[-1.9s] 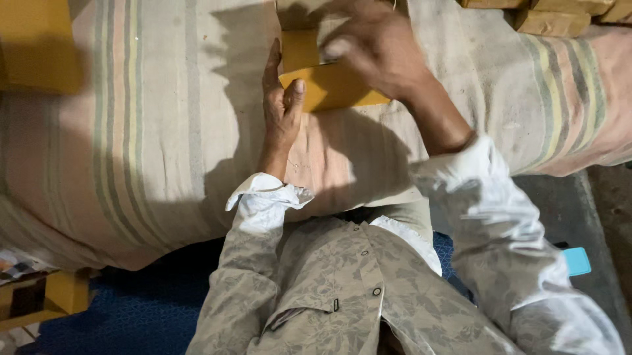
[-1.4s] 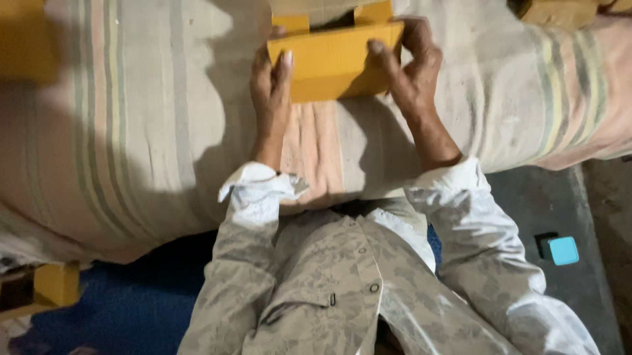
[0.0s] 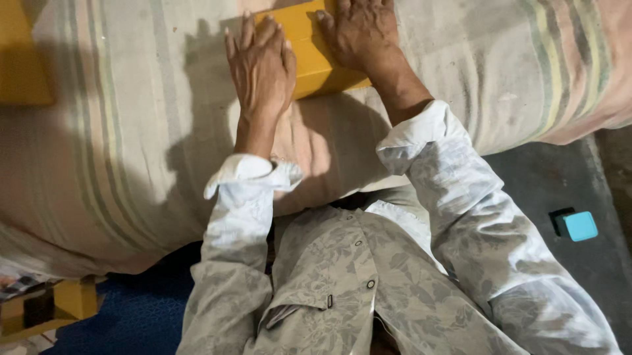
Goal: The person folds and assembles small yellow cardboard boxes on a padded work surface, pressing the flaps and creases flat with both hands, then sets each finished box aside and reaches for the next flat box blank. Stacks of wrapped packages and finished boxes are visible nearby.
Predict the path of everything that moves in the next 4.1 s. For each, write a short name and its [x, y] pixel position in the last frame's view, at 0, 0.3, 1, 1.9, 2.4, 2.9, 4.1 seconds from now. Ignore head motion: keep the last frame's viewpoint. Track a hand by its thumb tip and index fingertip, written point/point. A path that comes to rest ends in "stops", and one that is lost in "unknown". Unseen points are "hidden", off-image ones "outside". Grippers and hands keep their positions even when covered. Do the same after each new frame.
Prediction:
left hand: [285, 47]/[278, 26] [320, 4]/[315, 8] [330, 1]/outside [293, 4]/[289, 8] [297, 10]/[293, 6] [299, 4]/outside [304, 95]/[293, 30]

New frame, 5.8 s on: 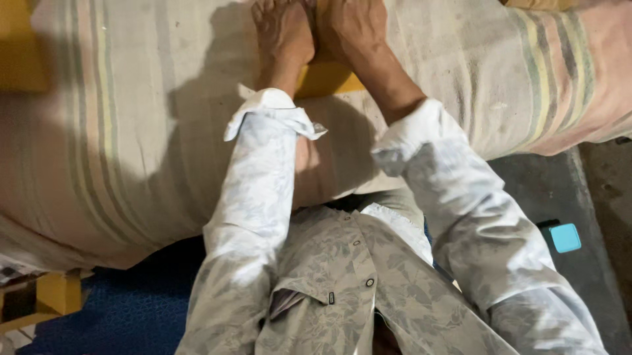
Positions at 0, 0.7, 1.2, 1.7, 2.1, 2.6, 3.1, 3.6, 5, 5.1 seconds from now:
left hand: [298, 22]/outside [306, 8]/outside unknown

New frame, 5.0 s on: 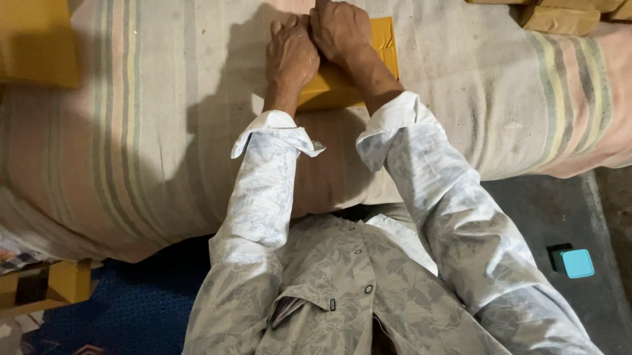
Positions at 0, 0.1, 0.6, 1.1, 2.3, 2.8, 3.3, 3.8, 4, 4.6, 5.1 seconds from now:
small yellow cardboard box: [334, 62] [333, 63] [343, 62] [338, 63] [335, 62] [335, 63] [334, 62] [332, 61] [334, 62] [337, 65] [341, 91]
left hand: [310, 40]/[309, 21] [313, 35]/[310, 19] [345, 28]/[343, 20] [326, 23]/[319, 21] [341, 104]/[328, 45] [325, 110]/[312, 49] [325, 110]/[310, 52] [321, 77]/[302, 49] [300, 50]/[286, 42] [299, 56]/[296, 57] [313, 129]/[287, 65]
right hand: [306, 10]/[321, 12] [312, 8]/[329, 15] [348, 1]/[361, 5] [328, 17]/[338, 18] [341, 113]/[361, 23] [352, 110]/[371, 31] [366, 98]/[370, 33] [353, 93]/[371, 36] [366, 52]/[381, 28] [366, 62]/[376, 51] [380, 127]/[397, 43]

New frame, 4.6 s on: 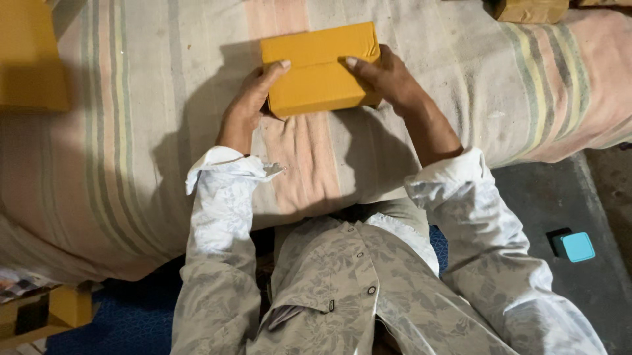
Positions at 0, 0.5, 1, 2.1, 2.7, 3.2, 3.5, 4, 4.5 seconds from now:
small yellow cardboard box: [322, 70] [328, 95] [335, 79] stops
left hand: [285, 64]/[282, 65] [304, 133]/[273, 73] [273, 109]/[278, 77] [292, 94]/[271, 63] [302, 72]/[282, 58] [310, 81]/[304, 56] [294, 75]/[294, 51] [318, 77]/[301, 54] [320, 52]/[307, 51]
right hand: [350, 64]/[359, 53] [369, 126]/[378, 44] [383, 106]/[387, 57] [349, 87]/[344, 75] [391, 34]/[400, 8] [342, 78]/[362, 47] [292, 93]/[303, 49] [343, 68]/[361, 38] [345, 66]/[359, 35]

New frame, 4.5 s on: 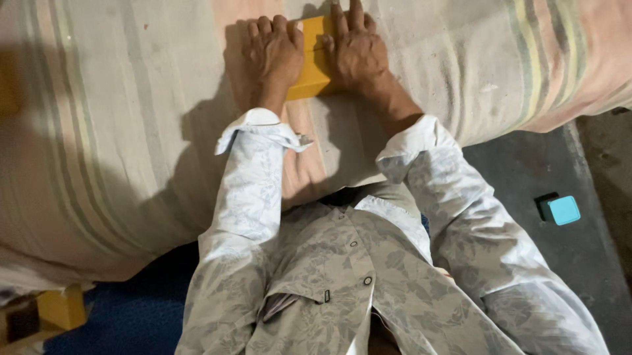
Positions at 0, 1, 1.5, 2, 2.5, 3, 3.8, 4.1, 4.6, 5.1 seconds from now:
left hand: [297, 23]/[283, 22] [282, 24]/[276, 13] [297, 14]/[291, 21] [316, 41]/[310, 12] [305, 100]/[306, 33] [297, 100]/[271, 40] [292, 96]/[267, 48] [333, 85]/[328, 38] [300, 97]/[288, 51] [277, 92]/[286, 51]
right hand: [326, 38]/[339, 1] [294, 30]/[306, 12] [317, 20]/[326, 10] [321, 65]/[342, 8] [320, 99]/[340, 12] [328, 98]/[348, 19] [331, 100]/[348, 23] [332, 93]/[347, 24] [320, 94]/[336, 24] [302, 102]/[297, 18]

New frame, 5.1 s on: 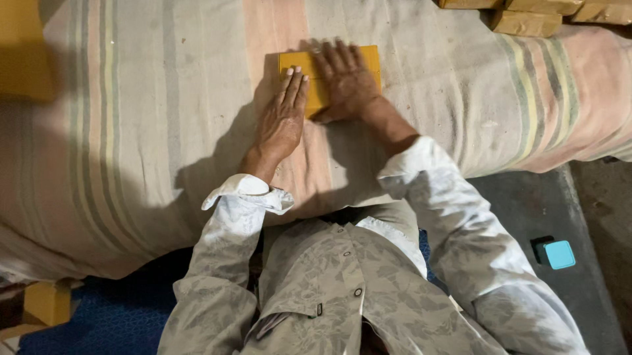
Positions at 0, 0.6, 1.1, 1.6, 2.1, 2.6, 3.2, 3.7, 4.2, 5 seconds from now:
left hand: [291, 112]/[304, 76] [287, 115]/[293, 74] [326, 120]/[310, 67] [309, 116]/[305, 66] [318, 49]/[311, 53] [310, 42]/[307, 46] [322, 46]/[318, 44] [320, 40]/[309, 44] [324, 91]/[311, 53] [305, 111]/[287, 69]
right hand: [314, 123]/[317, 48] [296, 114]/[298, 50] [331, 116]/[343, 47] [329, 121]/[338, 51] [337, 82]/[338, 53] [312, 47]/[324, 53] [322, 49]/[332, 45] [321, 47]/[338, 44] [323, 108]/[345, 45] [349, 121]/[355, 53]

